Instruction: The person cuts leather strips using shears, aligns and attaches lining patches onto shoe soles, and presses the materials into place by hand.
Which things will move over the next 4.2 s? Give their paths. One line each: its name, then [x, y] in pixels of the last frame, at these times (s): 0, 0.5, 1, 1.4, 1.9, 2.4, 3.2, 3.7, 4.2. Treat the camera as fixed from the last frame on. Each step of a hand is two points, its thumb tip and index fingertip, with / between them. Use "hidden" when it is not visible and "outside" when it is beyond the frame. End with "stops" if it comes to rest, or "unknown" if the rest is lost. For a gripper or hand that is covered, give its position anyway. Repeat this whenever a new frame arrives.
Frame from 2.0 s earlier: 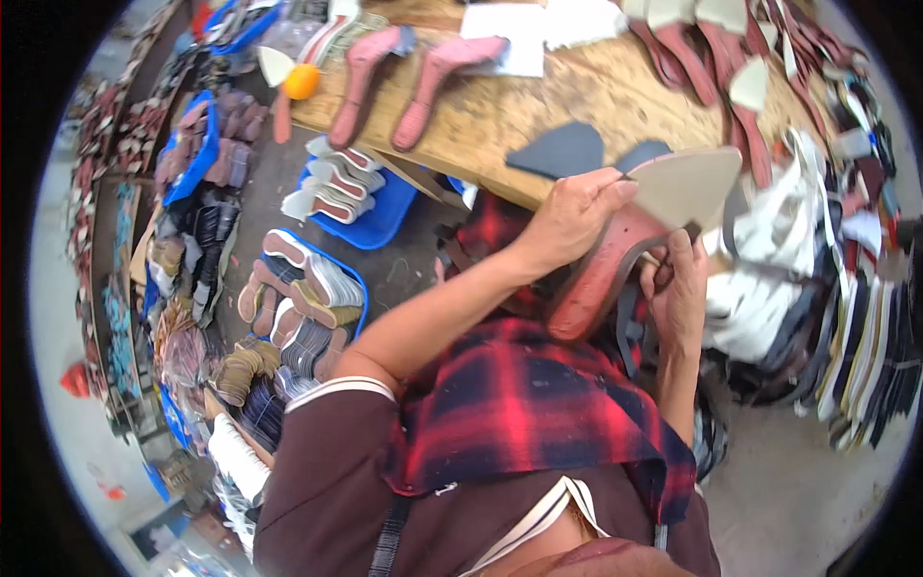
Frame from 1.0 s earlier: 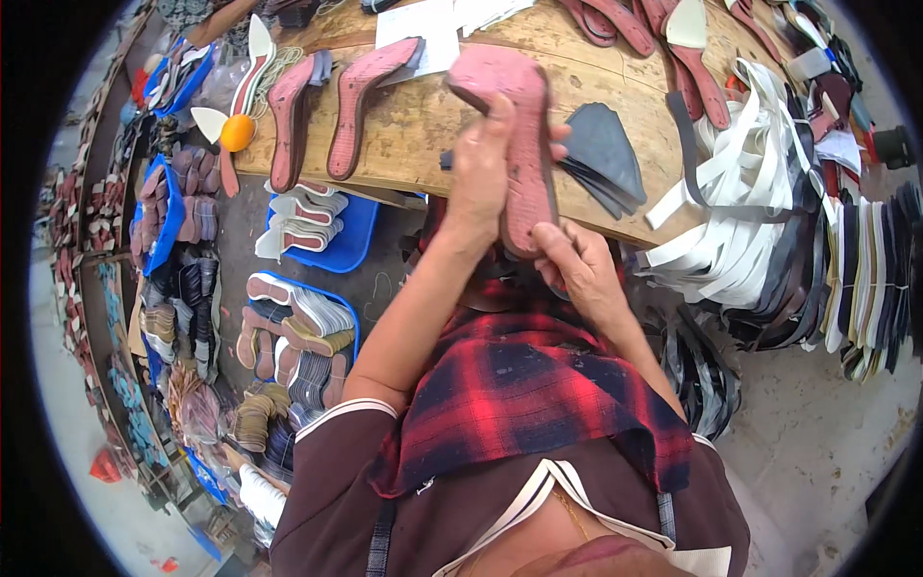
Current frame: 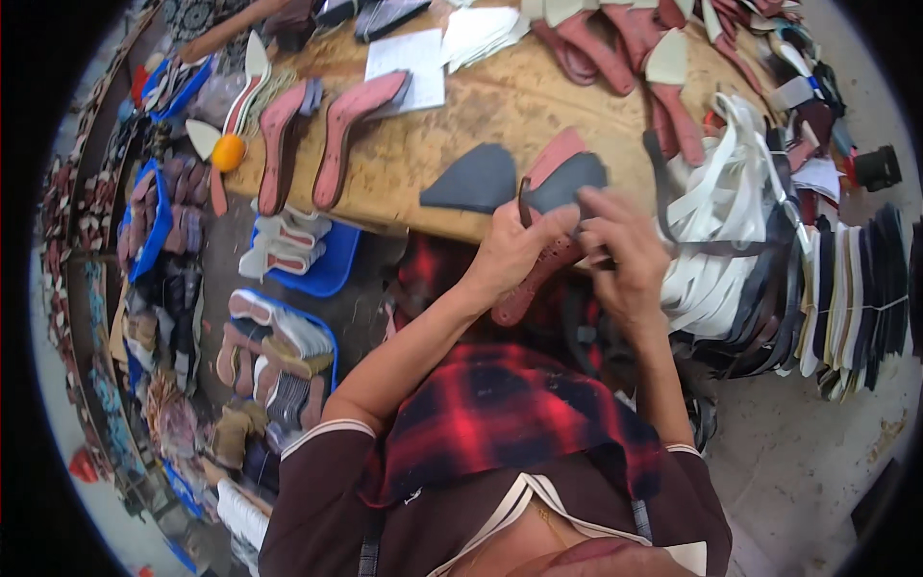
red shoe sole with cream toe pad: [549, 235] [553, 270] [550, 271] [529, 284] [525, 271] [547, 270] [534, 267] [505, 233] [257, 149]
dark gray lining patch: [567, 180] [547, 213] [556, 216] [537, 224] [526, 216] [554, 204] [530, 217] [512, 161] [285, 114]
metal shears: [606, 260] [625, 237] [622, 247] [599, 245] [607, 255] [629, 242] [607, 242] [596, 244] [678, 238]
left hand: [567, 224]/[566, 223] [541, 289]/[547, 271] [535, 286]/[542, 276] [536, 271]/[522, 263] [512, 284]/[511, 256] [531, 298]/[542, 269] [529, 281]/[530, 243] [478, 277]/[452, 227] [275, 178]/[259, 164]
right hand: [589, 236]/[595, 223] [607, 223]/[593, 229] [606, 225]/[596, 245] [575, 233]/[570, 258] [591, 235]/[575, 240] [611, 225]/[597, 238] [578, 233]/[571, 240] [567, 223]/[555, 234] [690, 213]/[668, 213]

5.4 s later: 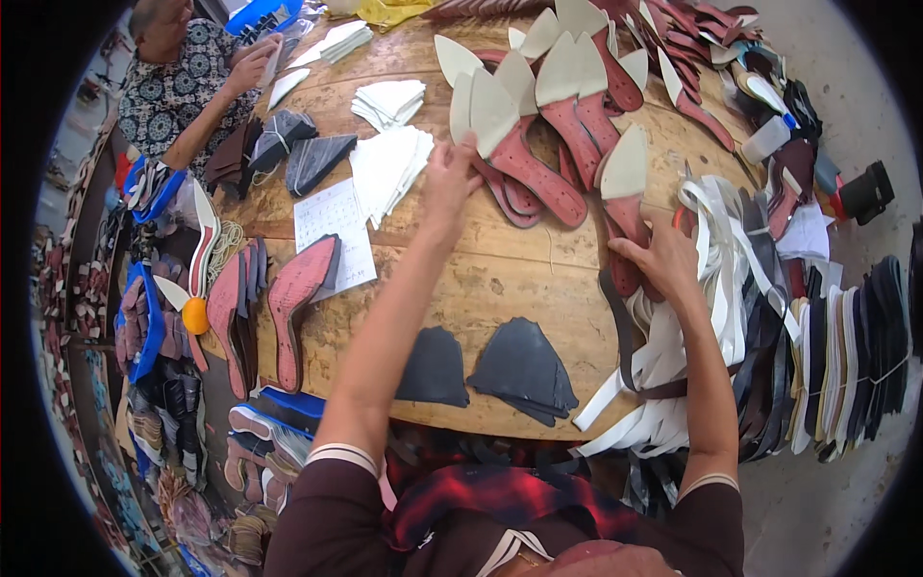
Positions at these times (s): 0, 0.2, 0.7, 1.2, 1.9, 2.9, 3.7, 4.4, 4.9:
red shoe sole with cream toe pad: [625, 205] [615, 205] [594, 237] [594, 237] [594, 237] [594, 237] [594, 237] [592, 250] [584, 382]
dark leather strip: [630, 368] [630, 368] [630, 368] [630, 368] [630, 368] [679, 411] [677, 436] [667, 448] [683, 484]
metal shears: hidden hidden hidden hidden [631, 134] hidden hidden [709, 443] [736, 469]
pile of red soles with cream toe pads: [541, 115] [537, 115] [533, 122] [529, 131] [508, 171] [482, 197] stops
left hand: [470, 137]/[459, 136] [514, 158]/[477, 139] [409, 86]/[398, 86] [463, 84]/[457, 82] [438, 150]/[438, 137] [558, 450]/[567, 412] [613, 350]/[606, 317] [578, 200]/[562, 176] [620, 334]/[577, 291]
right hand: [616, 242]/[649, 216] [608, 245]/[637, 216] [663, 172]/[675, 160] [632, 86]/[627, 88] [615, 132]/[617, 132] [612, 362]/[622, 355] [741, 409]/[737, 399] [710, 418]/[714, 397] [733, 436]/[743, 415]

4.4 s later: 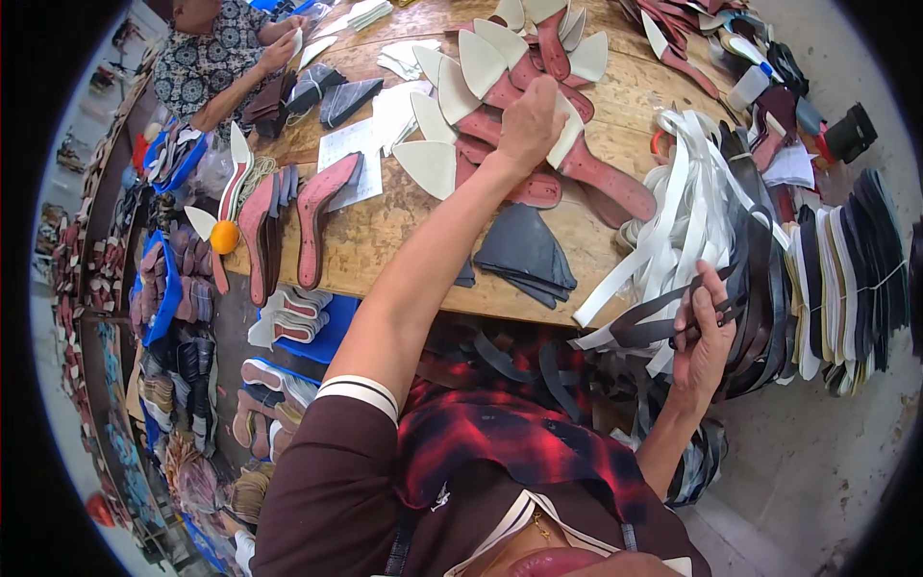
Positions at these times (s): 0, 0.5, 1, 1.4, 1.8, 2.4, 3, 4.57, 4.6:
red shoe sole with cream toe pad: [584, 162] [566, 197] [545, 309] [556, 300] [608, 271] [405, 288] [569, 300] [570, 365] [566, 362]
dark leather strip: [663, 314] [679, 310] [667, 302] [691, 290] [648, 294] [577, 268] [624, 298] [605, 315] [616, 305]
metal shears: [707, 320] [735, 319] [591, 311] [641, 281] hidden hidden hidden [650, 311] [661, 313]
left hand: [568, 117]/[552, 95] [573, 112]/[542, 97] [537, 226]/[523, 215] [561, 216]/[546, 204] [568, 225]/[564, 171] [382, 332]/[387, 249] [572, 362]/[568, 354] [542, 408]/[567, 354] [540, 412]/[567, 359]
right hand: [703, 290]/[705, 274] [722, 275]/[728, 259] [595, 262]/[592, 266] [600, 259]/[604, 266] [651, 231]/[651, 250] [731, 301]/[729, 288] [585, 338]/[571, 346] [619, 294]/[603, 297] [624, 300]/[608, 302]

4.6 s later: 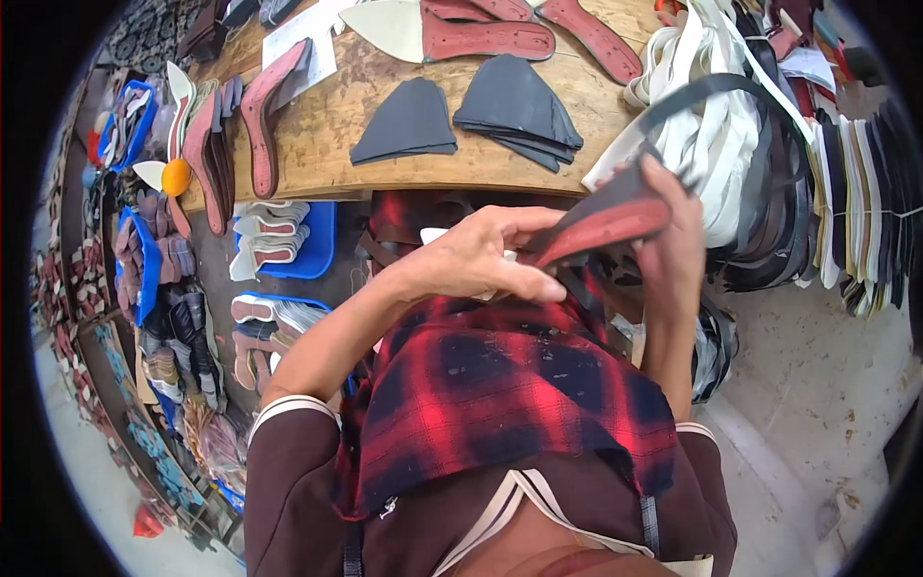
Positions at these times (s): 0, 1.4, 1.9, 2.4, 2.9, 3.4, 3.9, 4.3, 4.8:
red shoe sole with cream toe pad: [574, 238] [519, 207] [599, 74] [569, 184] [592, 169] [629, 134] [634, 220] [657, 191] [664, 217]
dark leather strip: [627, 170] [638, 143] [712, 109] [686, 161] [664, 132] [633, 77] [653, 149] [655, 159] [701, 164]
metal shears: [688, 179] [691, 162] [695, 140] [671, 205] hidden hidden hidden [699, 228] [678, 242]
left hand: [552, 300]/[577, 232] [556, 274]/[571, 157] [652, 99]/[604, 17] [590, 58]/[577, 36] [545, 68]/[555, 64] [476, 120]/[464, 85] [561, 262]/[599, 189] [634, 228]/[654, 162] [615, 271]/[633, 194]
right hand: [642, 160]/[622, 164] [710, 105]/[679, 103] [676, 91]/[654, 58] [641, 161]/[619, 138] [526, 240]/[660, 103] [611, 183]/[603, 100] [670, 156]/[652, 163] [665, 223]/[678, 155] [729, 159]/[731, 179]

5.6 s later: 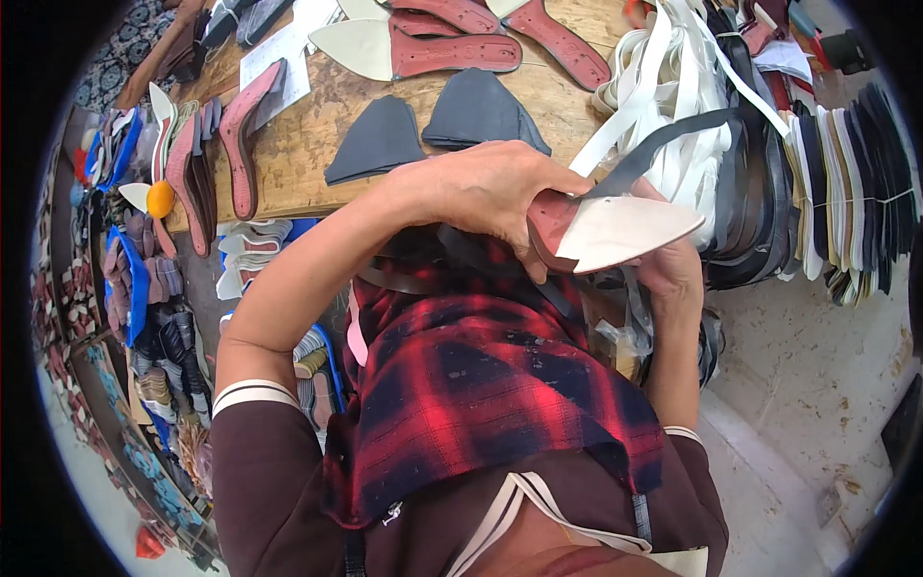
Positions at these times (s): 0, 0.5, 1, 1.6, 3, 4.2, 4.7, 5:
red shoe sole with cream toe pad: [584, 231] [553, 214] [493, 237] [396, 105] [335, 160] [374, 91] [126, 242] [361, 198]
dark gray lining patch: [479, 110] [479, 110] [479, 110] [479, 110] [465, 113] [477, 115] [477, 115] [449, 107]
metal shears: hidden hidden hidden [484, 209] [513, 113] hidden hidden [487, 135]
left hand: [531, 267]/[580, 194] [530, 253]/[515, 171] [469, 217]/[472, 206] [349, 58]/[377, 64] [321, 148]/[350, 132] [328, 42]/[365, 21] [75, 259]/[93, 163] [343, 200]/[359, 171]
right hand: [627, 198]/[623, 194] [592, 210]/[595, 190] [547, 186]/[550, 172] [451, 199]/[453, 200] [495, 121]/[497, 109] [488, 65]/[491, 59] [435, 29]/[439, 19] [471, 130]/[479, 106]

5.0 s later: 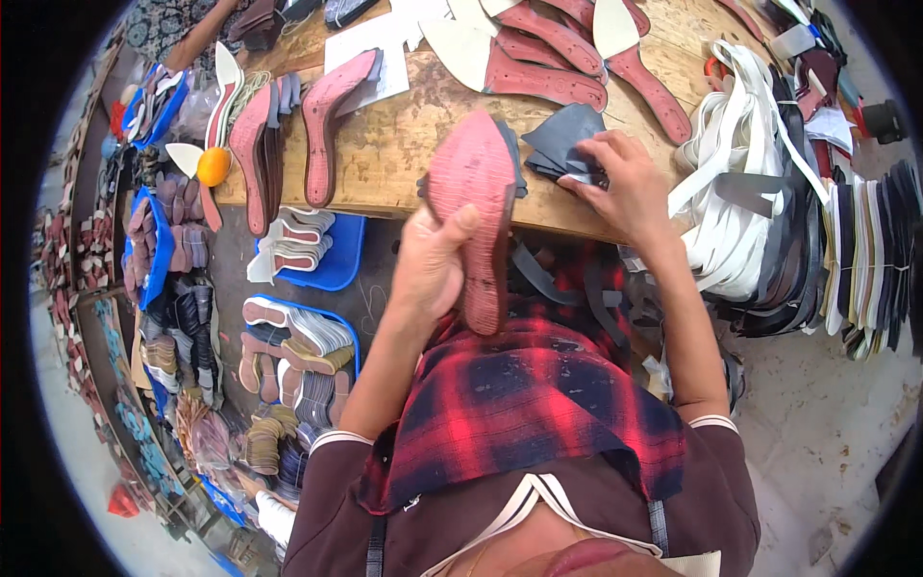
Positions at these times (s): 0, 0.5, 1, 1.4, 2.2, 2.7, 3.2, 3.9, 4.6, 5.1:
red shoe sole with cream toe pad: [479, 209] [533, 189] [487, 193] [573, 239] [559, 251] [563, 288] [570, 290] [325, 98] [252, 130] [250, 154]
dark gray lining patch: [564, 138] [597, 139] [599, 192] [581, 178] [569, 188] [574, 229] [575, 243] [363, 64] [282, 94] [280, 99]
metal shears: [594, 173] [648, 200] [670, 209] [666, 214] [638, 219] [638, 262] [648, 266] hidden hidden [778, 251]
left hand: [469, 208]/[474, 181] [551, 216]/[544, 194] [467, 195]/[490, 175] [565, 267]/[571, 249] [575, 255]/[567, 228] [528, 244]/[553, 253] [542, 284]/[525, 296] [348, 143]/[307, 131] [276, 155]/[241, 144] [637, 19]/[602, 6]
right hand: [582, 165]/[591, 145] [625, 178]/[627, 159] [652, 189]/[642, 191] [647, 198]/[634, 211] [614, 210]/[604, 229] [616, 250]/[605, 265] [627, 251]/[615, 265] [771, 205]/[772, 207] [902, 300]/[905, 282] [787, 214]/[785, 207]

